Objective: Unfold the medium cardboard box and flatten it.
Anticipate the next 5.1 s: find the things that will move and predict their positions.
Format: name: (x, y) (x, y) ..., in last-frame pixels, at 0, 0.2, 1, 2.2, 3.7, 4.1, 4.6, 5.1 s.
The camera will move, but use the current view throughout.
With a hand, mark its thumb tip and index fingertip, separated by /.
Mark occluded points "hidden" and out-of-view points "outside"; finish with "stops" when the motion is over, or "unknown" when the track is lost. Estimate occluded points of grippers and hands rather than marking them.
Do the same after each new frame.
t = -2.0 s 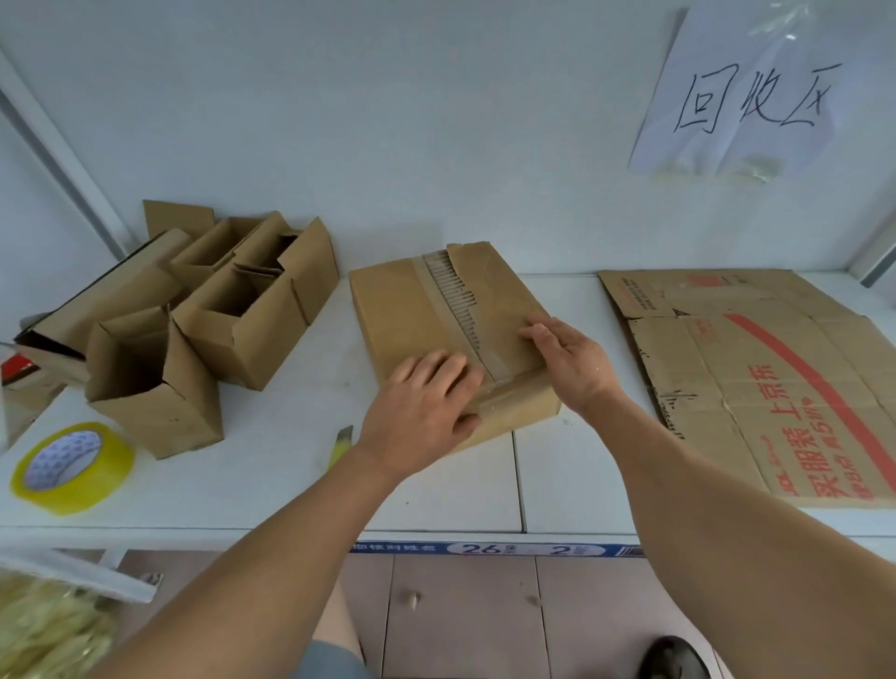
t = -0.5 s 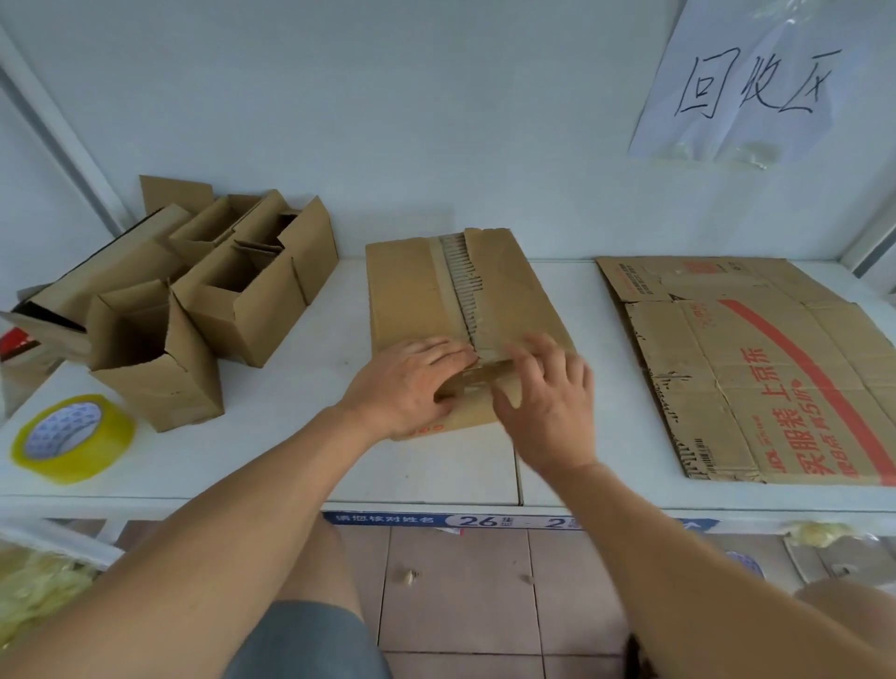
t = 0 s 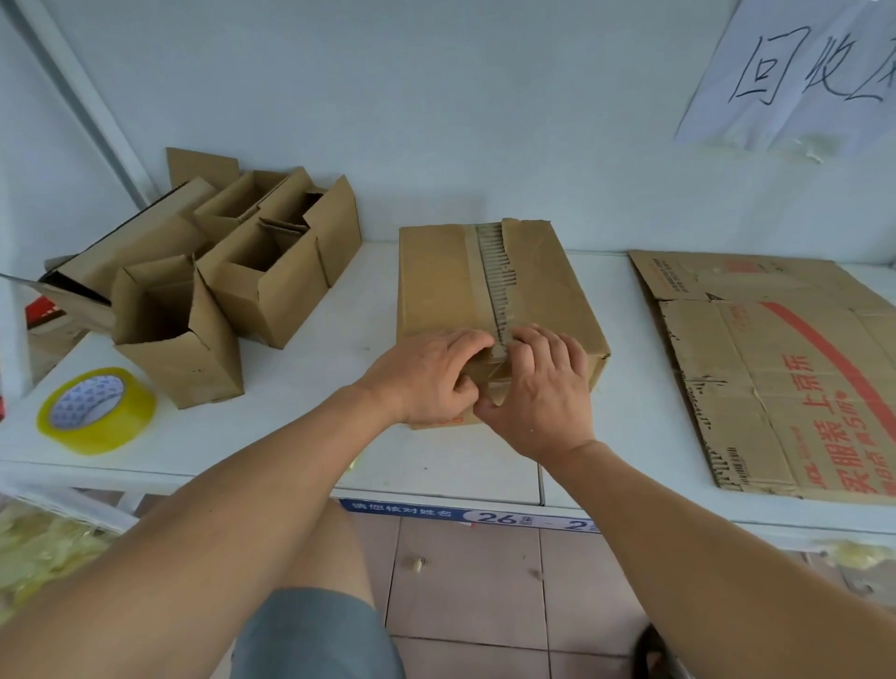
medium cardboard box with torn flap edge: (494, 311) (495, 311) (495, 312) (496, 313) (500, 306) (506, 311) (527, 343) (520, 341)
strip of clear packing tape: (489, 287) (489, 287) (489, 287) (489, 287) (489, 287) (507, 302) (520, 329) (516, 330)
left hand: (470, 377)/(488, 340) (470, 377)/(488, 340) (467, 370)/(487, 339) (453, 387)/(465, 344) (495, 376)/(516, 359) (495, 340)/(495, 348) (493, 353)/(470, 355) (507, 386)/(493, 382)
right hand: (481, 390)/(518, 351) (492, 388)/(518, 352) (496, 379)/(517, 356) (502, 382)/(519, 344) (530, 381)/(530, 350) (524, 386)/(527, 352) (512, 348)/(512, 348) (495, 367)/(500, 369)

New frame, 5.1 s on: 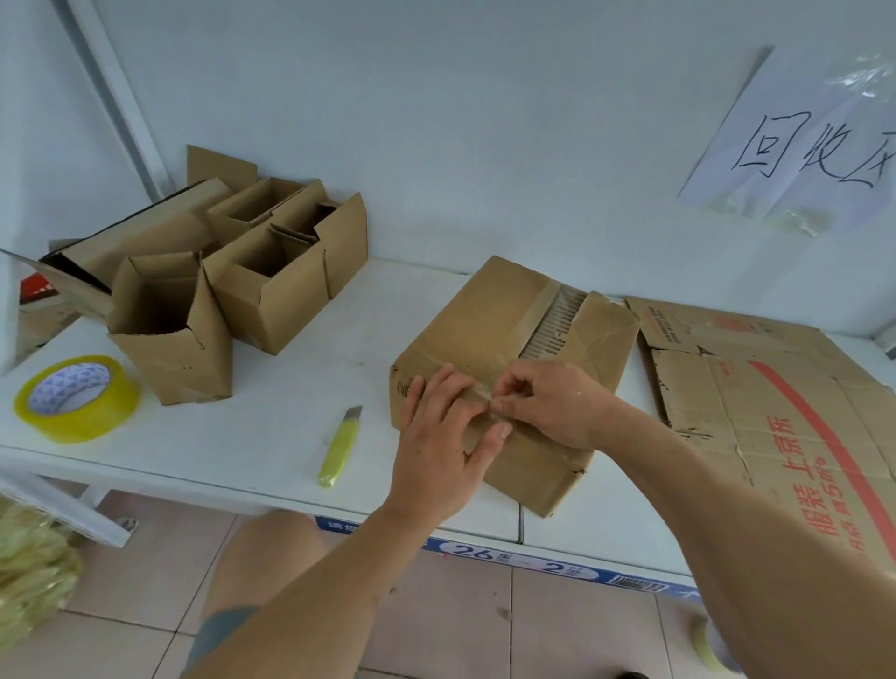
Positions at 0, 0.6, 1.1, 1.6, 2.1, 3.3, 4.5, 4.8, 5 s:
medium cardboard box with torn flap edge: (515, 375) (527, 392) (524, 392) (515, 394) (519, 395) (520, 398) (512, 401) (521, 414) (522, 418)
strip of clear packing tape: (512, 364) (522, 363) (563, 345) (581, 352) (580, 353) (636, 349) (887, 601) (845, 635) (817, 590)
left hand: (499, 419)/(484, 413) (459, 384)/(452, 380) (467, 379)/(473, 358) (493, 366)/(477, 345) (510, 367)/(483, 356) (562, 396)/(534, 360) (662, 443)/(637, 388) (682, 458)/(647, 394) (683, 459)/(647, 396)
right hand: (489, 399)/(493, 402) (513, 365)/(538, 372) (584, 355)/(571, 350) (602, 350)/(599, 334) (591, 345)/(598, 354) (641, 350)/(633, 358) outside (869, 631)/(865, 634) (812, 584)/(811, 583)

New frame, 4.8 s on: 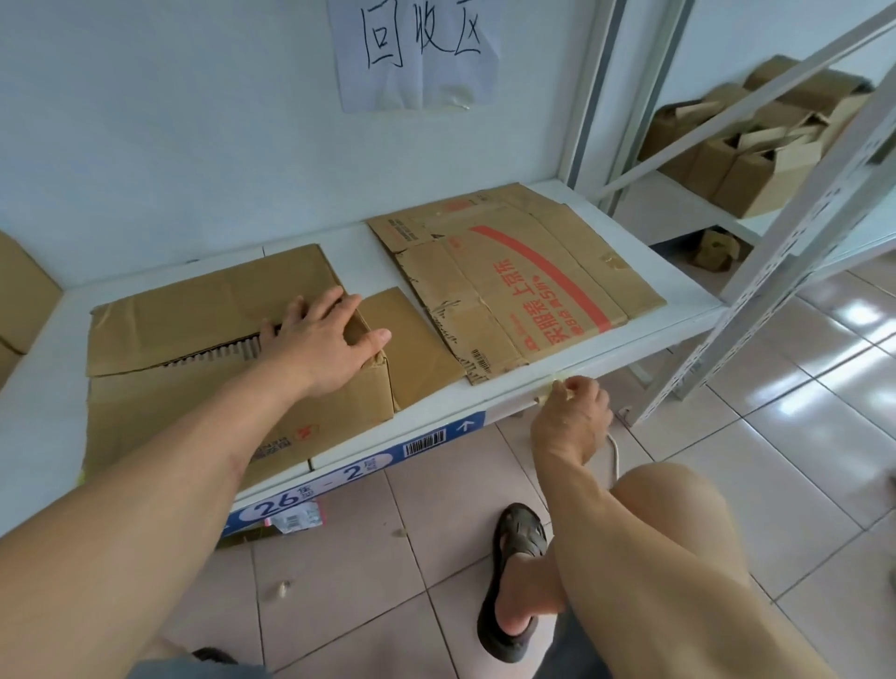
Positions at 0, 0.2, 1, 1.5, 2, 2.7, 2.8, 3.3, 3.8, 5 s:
medium cardboard box with torn flap edge: (235, 361) (237, 364) (229, 367) (240, 373) (232, 363) (231, 357) (239, 356) (202, 355) (240, 340) (230, 317)
strip of clear packing tape: (554, 389) (532, 370) (543, 369) (542, 379) stops
left hand: (384, 327)/(356, 290) (385, 327)/(356, 292) (362, 329)/(331, 291) (262, 320)/(233, 309) (159, 336)/(132, 317) (130, 297)/(113, 292) (156, 356)/(113, 310) outside (94, 358)/(73, 299) (41, 227)/(185, 288)
right hand: (566, 378)/(569, 381) (527, 368)/(536, 368) (536, 376)/(562, 362) (395, 290)/(417, 282) (312, 272)/(317, 287) (346, 213)/(344, 281) (357, 211)/(352, 275) (363, 186)/(337, 251) (205, 299)/(287, 255) (412, 236)/(391, 254)

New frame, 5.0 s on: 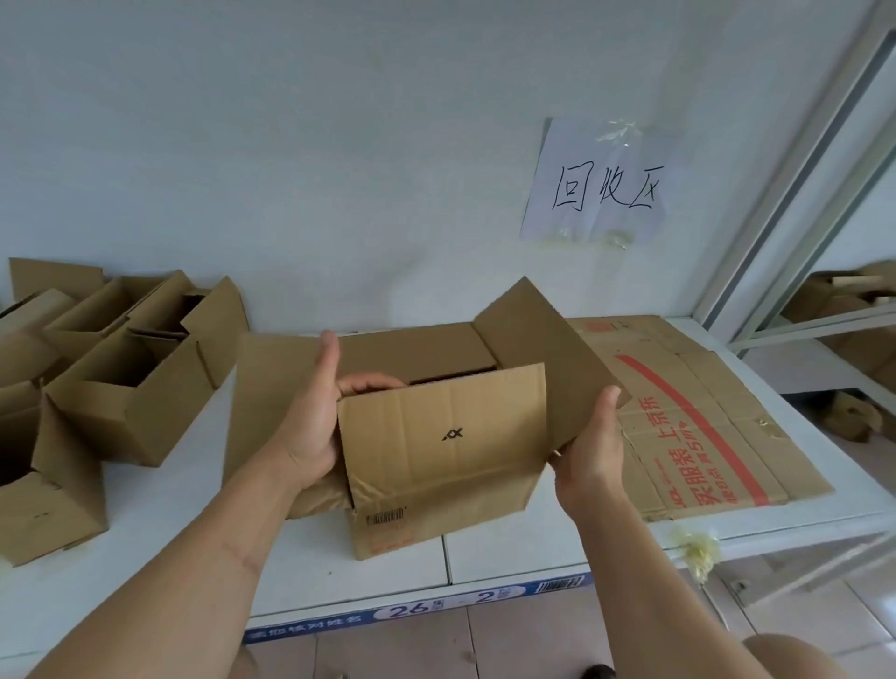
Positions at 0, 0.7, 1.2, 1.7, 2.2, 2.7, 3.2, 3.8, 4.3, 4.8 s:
medium cardboard box with torn flap edge: (437, 427) (414, 438) (405, 419) (407, 381) (363, 412) (351, 391) (346, 387) (361, 413) (369, 405) (363, 390)
left hand: (344, 336)/(413, 396) (466, 447)/(445, 424) (365, 323)/(320, 291) (318, 343)/(287, 352) (223, 273)/(310, 285) (282, 356)/(294, 335) (240, 377)/(253, 369) (391, 326)/(349, 306) (383, 318)/(347, 301) (373, 292)/(342, 279)
right hand: (610, 386)/(572, 389) (543, 382)/(530, 410) (537, 380)/(532, 398) (507, 294)/(512, 338) (391, 381)/(415, 404) (388, 411)/(394, 353) (410, 327)/(444, 333) (415, 310)/(416, 372) (448, 309)/(462, 337) (461, 320)/(448, 346)

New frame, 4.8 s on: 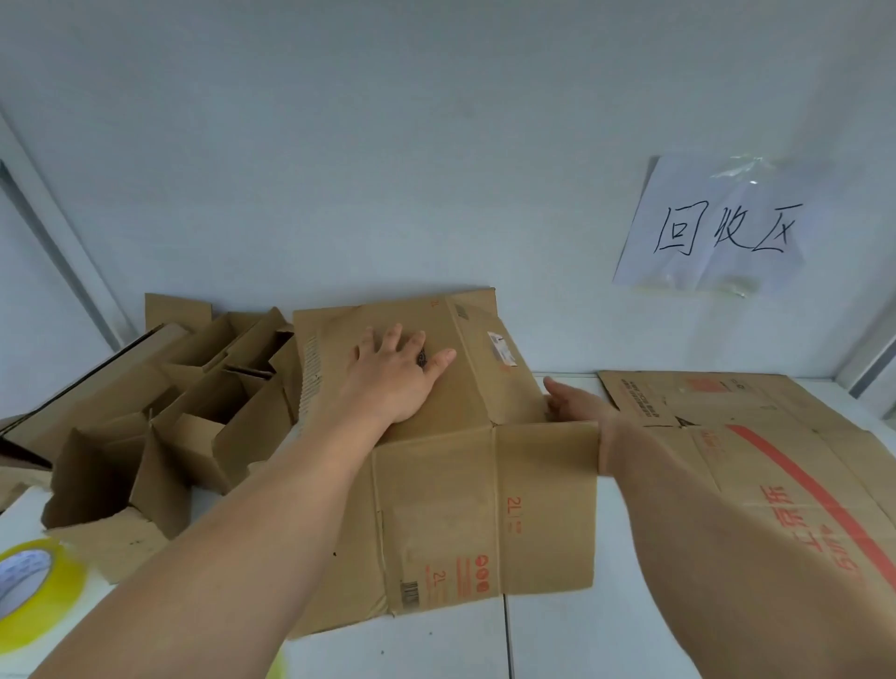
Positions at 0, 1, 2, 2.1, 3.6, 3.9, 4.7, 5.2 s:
medium cardboard box with torn flap edge: (431, 451) (451, 490) (493, 503) (492, 504) (562, 551) (622, 538) (849, 510) (830, 508)
left hand: (448, 349)/(418, 330) (442, 451)/(422, 428) (453, 441)/(431, 417) (455, 437)/(435, 415) (426, 449)/(409, 470) (457, 415)/(445, 420) (653, 428)/(628, 433) (654, 449)/(630, 442)
right hand: (541, 380)/(525, 408) (526, 434)/(559, 438) (508, 499)/(542, 471) (506, 494)/(540, 466) (655, 496)/(681, 510) (714, 478)/(737, 489) (854, 480)/(895, 470) (781, 475)/(795, 476)

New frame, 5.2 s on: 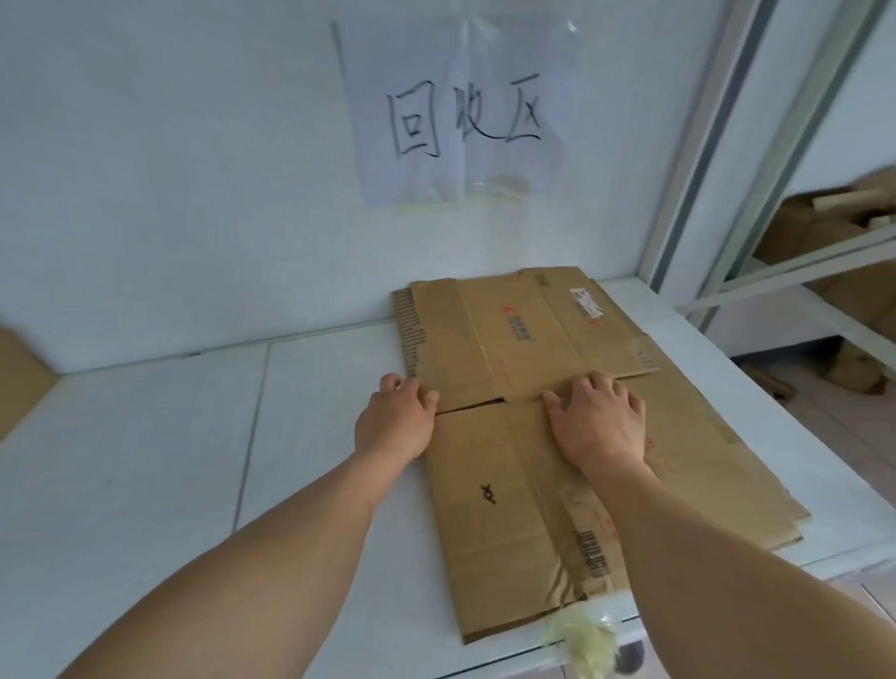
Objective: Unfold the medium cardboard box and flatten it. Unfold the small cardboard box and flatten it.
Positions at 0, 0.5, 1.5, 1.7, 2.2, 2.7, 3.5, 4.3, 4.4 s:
medium cardboard box with torn flap edge: (557, 420) (393, 477) stops
small brown cardboard box: outside outside outside outside (168, 527) (195, 504) (197, 504) (152, 500) (143, 503)
left hand: (429, 389)/(416, 386) outside outside outside outside/(48, 546) (114, 578)/(101, 527) (95, 583)/(88, 533) (57, 580)/(71, 519) (61, 576)/(75, 518)
right hand: (552, 388)/(576, 384) (86, 479)/(138, 463) outside outside (214, 569)/(224, 562) (113, 574)/(174, 496) (109, 574)/(170, 501) (90, 536)/(154, 462) (112, 523)/(145, 465)

